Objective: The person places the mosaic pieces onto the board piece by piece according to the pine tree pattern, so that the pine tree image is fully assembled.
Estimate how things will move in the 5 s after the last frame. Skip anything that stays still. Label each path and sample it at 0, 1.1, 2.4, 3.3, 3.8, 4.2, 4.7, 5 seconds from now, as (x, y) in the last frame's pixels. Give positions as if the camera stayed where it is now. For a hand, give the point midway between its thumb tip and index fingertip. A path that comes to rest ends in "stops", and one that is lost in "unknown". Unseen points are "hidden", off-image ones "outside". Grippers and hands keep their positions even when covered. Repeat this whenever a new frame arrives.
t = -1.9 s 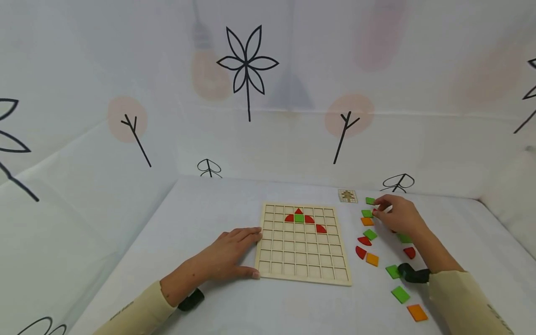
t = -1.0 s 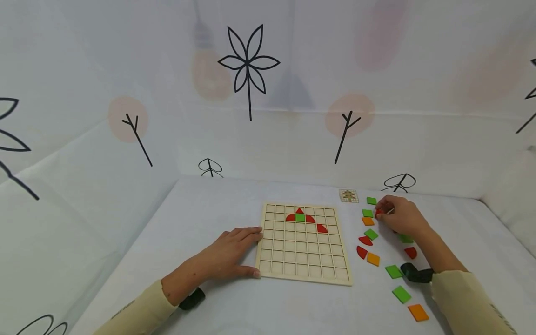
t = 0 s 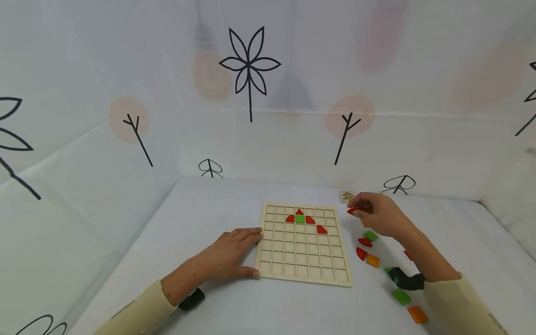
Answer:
red quarter-circle mosaic piece: (353, 211) (303, 221) (280, 226) stops
right hand: (359, 212) (313, 221) (290, 224) (289, 229) (308, 230) (332, 228) (355, 216) (365, 214)

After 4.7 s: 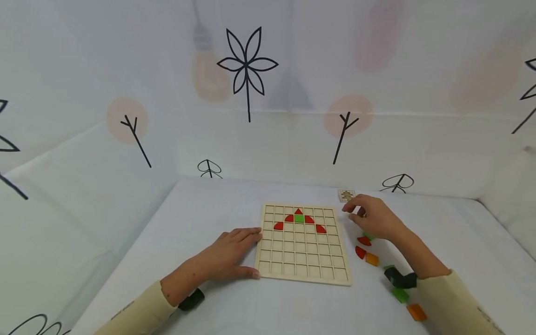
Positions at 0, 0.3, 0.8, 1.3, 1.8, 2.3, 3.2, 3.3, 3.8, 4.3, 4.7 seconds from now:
green square mosaic piece: (365, 213) (365, 213) (365, 212) (367, 214) (363, 213) (348, 214) (311, 222) (305, 225) (291, 225) stops
right hand: (354, 215) (363, 213) (372, 215) (373, 216) (369, 214) (354, 214) (318, 222) (314, 224) (299, 223) stops

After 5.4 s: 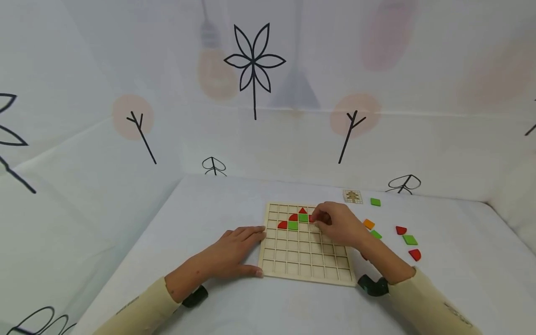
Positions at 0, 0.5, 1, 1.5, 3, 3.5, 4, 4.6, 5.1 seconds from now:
green square mosaic piece: (377, 234) (377, 234) (377, 234) (374, 237) (371, 236) (370, 236) (370, 235) (358, 228) (342, 225)
right hand: (322, 224) (353, 223) (379, 228) (383, 236) (379, 238) (377, 237) (375, 237) (362, 227) (347, 222)

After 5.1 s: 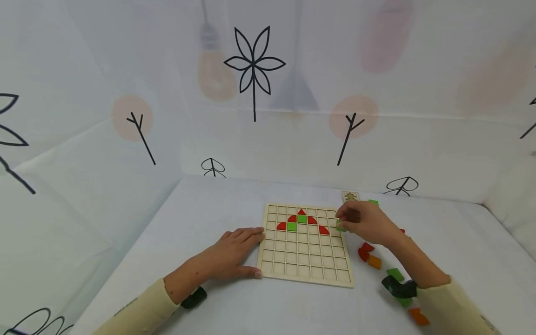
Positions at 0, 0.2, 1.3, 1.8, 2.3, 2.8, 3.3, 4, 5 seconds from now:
green square mosaic piece: (341, 226) (335, 225) (313, 228) stops
right hand: (346, 224) (340, 223) (321, 227) (328, 221) (329, 222) (323, 229) (327, 226) (370, 219) (373, 225)

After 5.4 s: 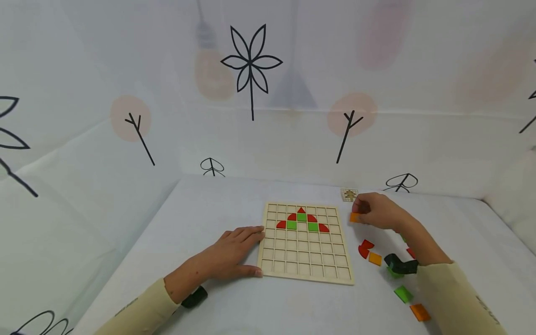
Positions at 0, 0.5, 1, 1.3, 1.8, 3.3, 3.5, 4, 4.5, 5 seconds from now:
orange square mosaic piece: (355, 218) (335, 217) (316, 218) (310, 218) (304, 224) stops
right hand: (362, 218) (343, 217) (324, 218) (318, 218) (313, 222) (329, 222) (343, 227) (369, 243) (374, 247) (376, 249)

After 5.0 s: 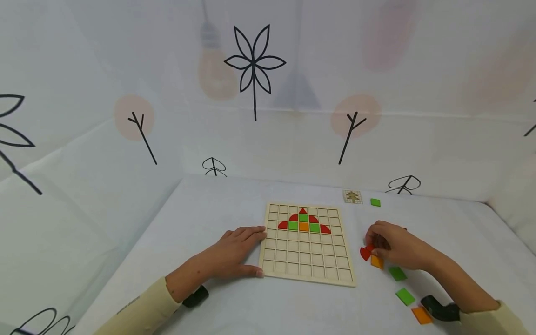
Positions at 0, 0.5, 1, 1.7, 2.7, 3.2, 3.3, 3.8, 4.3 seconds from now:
red quarter-circle mosaic piece: (370, 248) (370, 247) (368, 242) (346, 237) (316, 236) stops
right hand: (377, 251) (375, 251) (371, 247) (356, 238) (328, 234) (325, 234) (324, 236) (325, 240) (333, 239)

